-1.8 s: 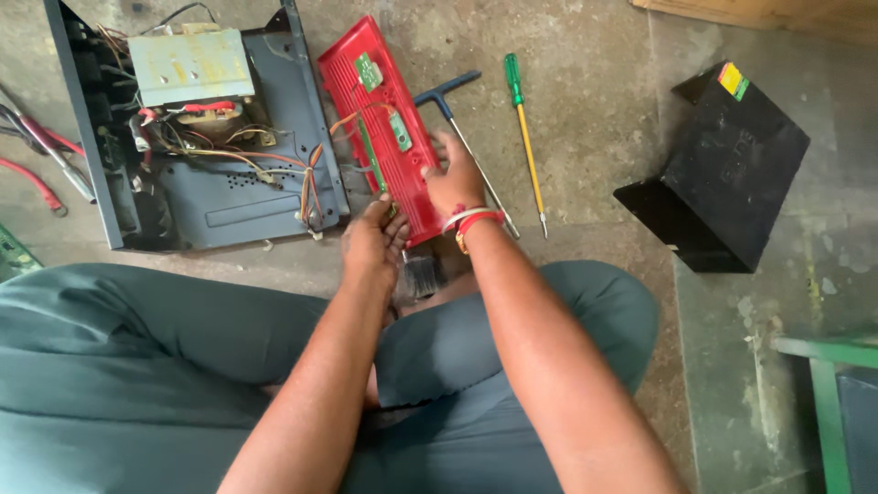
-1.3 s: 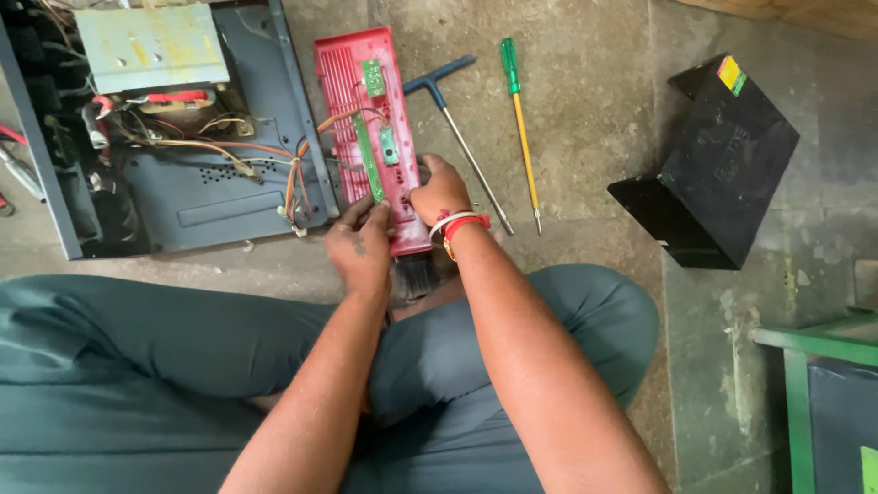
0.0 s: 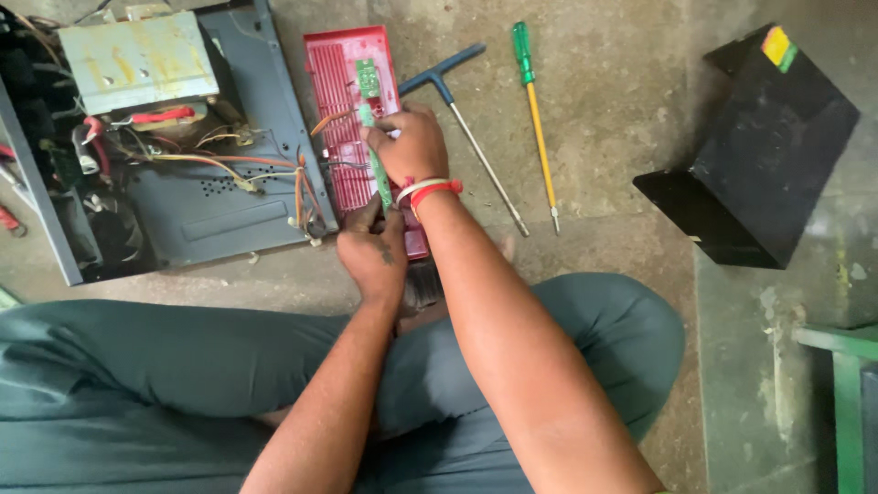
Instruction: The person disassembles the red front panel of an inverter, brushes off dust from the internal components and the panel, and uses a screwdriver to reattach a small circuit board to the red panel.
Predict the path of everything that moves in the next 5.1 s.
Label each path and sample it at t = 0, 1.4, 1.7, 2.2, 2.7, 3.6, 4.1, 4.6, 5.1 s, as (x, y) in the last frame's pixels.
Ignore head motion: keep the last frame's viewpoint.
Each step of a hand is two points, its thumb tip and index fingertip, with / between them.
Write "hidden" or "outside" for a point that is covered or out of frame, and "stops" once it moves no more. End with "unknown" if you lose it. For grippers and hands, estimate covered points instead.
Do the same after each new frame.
red plastic front panel: (366, 144) (374, 129) (376, 128) (373, 128) (372, 126) (366, 124) stops
long narrow green circuit board: (377, 162) (386, 157) (383, 148) (373, 144) (372, 154) (360, 152) (356, 153) (357, 150) (370, 156)
left hand: (393, 212)/(377, 192) (371, 241)/(375, 230) (370, 244)/(378, 236) (369, 246)/(382, 240) (379, 249)/(374, 250) (383, 202)/(354, 166) (380, 216)/(359, 174) (380, 207)/(361, 171) (386, 212)/(369, 172)
right hand: (366, 135)/(379, 128) (382, 119)/(396, 116) (381, 109)/(394, 103) (370, 106)/(386, 105) (365, 116)/(379, 114) (354, 125)/(360, 115) (371, 114)/(377, 55) (373, 120)/(379, 67) (373, 118)/(378, 65)

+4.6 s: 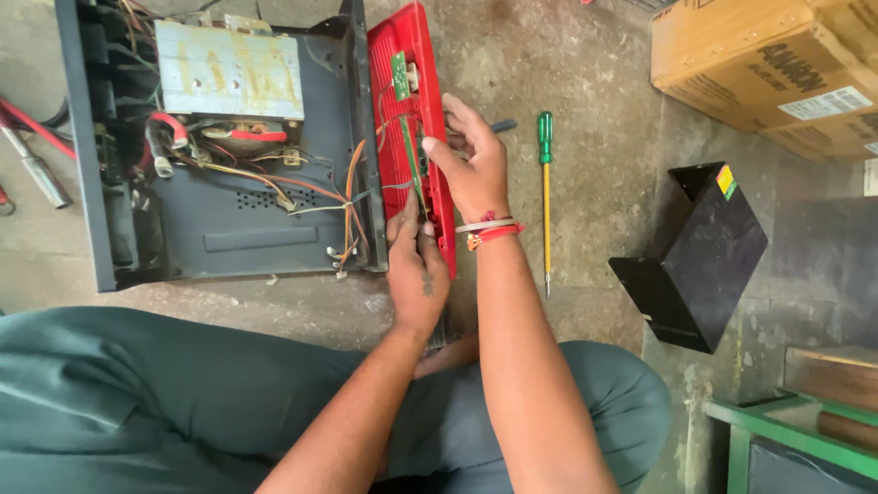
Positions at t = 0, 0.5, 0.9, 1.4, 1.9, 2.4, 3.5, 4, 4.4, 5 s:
red plastic front panel: (413, 140) (413, 139) (417, 149) (411, 145) (410, 144) (416, 148) (419, 151) (420, 157) stops
left hand: (424, 226)/(412, 188) (421, 231)/(415, 191) (424, 226)/(413, 185) (423, 218)/(413, 179) (420, 221)/(414, 179) (416, 230)/(414, 178) (421, 230)/(412, 178) (455, 228)/(411, 178) (452, 228)/(412, 180) (458, 232)/(413, 183)
right hand: (428, 144)/(445, 98) (432, 142)/(445, 96) (438, 146)/(447, 103) (431, 150)/(437, 99) (432, 152)/(438, 101) (438, 148)/(442, 99) (428, 141)/(454, 102) (429, 145)/(444, 116) (455, 129)/(460, 125) (548, 148)/(573, 133)

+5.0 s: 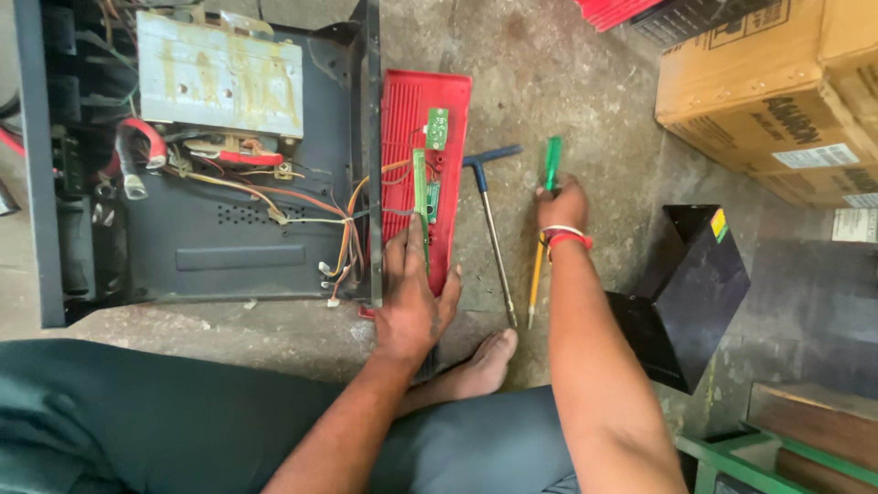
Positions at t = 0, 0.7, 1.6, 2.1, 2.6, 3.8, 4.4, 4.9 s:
red plastic front panel: (418, 192) (405, 204) (403, 197) stops
green-handled screwdriver with yellow shaft: (543, 231) (621, 244) (578, 237) (573, 241) (644, 251) (719, 268) (692, 262) (693, 264)
left hand: (455, 270)/(413, 216) (447, 280)/(402, 214) (442, 292)/(442, 258) (442, 267)/(399, 208) (439, 263)/(400, 191) (434, 260)/(401, 192) stops
right hand: (542, 180)/(568, 168) (600, 245)/(626, 233) (551, 238)/(569, 223) (538, 242)/(560, 206) (548, 225)/(639, 159) (592, 203)/(616, 190) (628, 202)/(611, 198) (624, 200)/(629, 180)

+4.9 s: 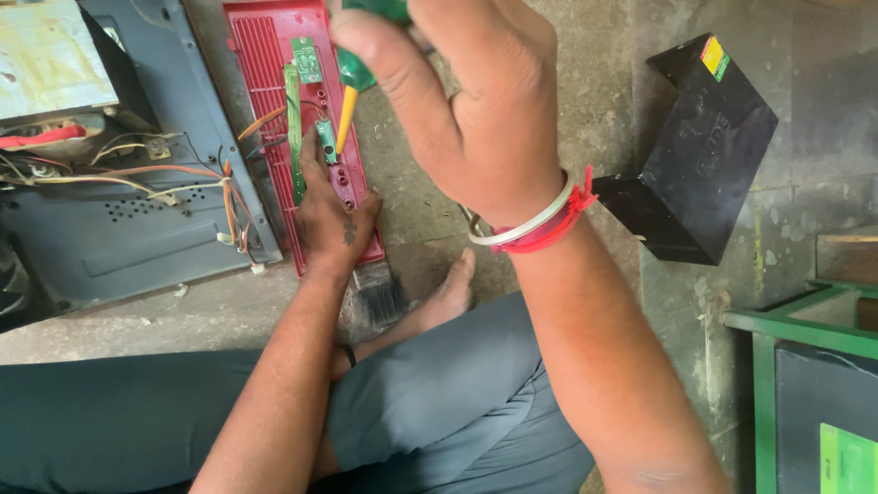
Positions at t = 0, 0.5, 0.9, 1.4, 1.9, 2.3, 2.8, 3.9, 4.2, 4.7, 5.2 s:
green-handled screwdriver with yellow shaft: (355, 75) (364, 79) (363, 82) (353, 87) (359, 90) hidden hidden hidden (458, 55) (520, 155) (520, 155)
left hand: (373, 194)/(303, 128) (375, 195)/(321, 128) (378, 197)/(329, 133) (382, 191)/(334, 144) (376, 199)/(335, 135) (382, 181)/(340, 134) (382, 184)/(334, 126) (383, 177)/(341, 125) (369, 201)/(329, 150) (264, 230)/(245, 236) (238, 211)/(218, 192)
right hand: (366, 29)/outside (386, 55)/(371, 30) (379, 74)/(371, 44) (336, 73)/(356, 44) (359, 69)/(368, 50) (335, 84)/(327, 58) (310, 74)/(311, 42) (349, 50)/(347, 48) (516, 23)/(530, 2) (458, 120)/(435, 101) (420, 107)/(427, 79)

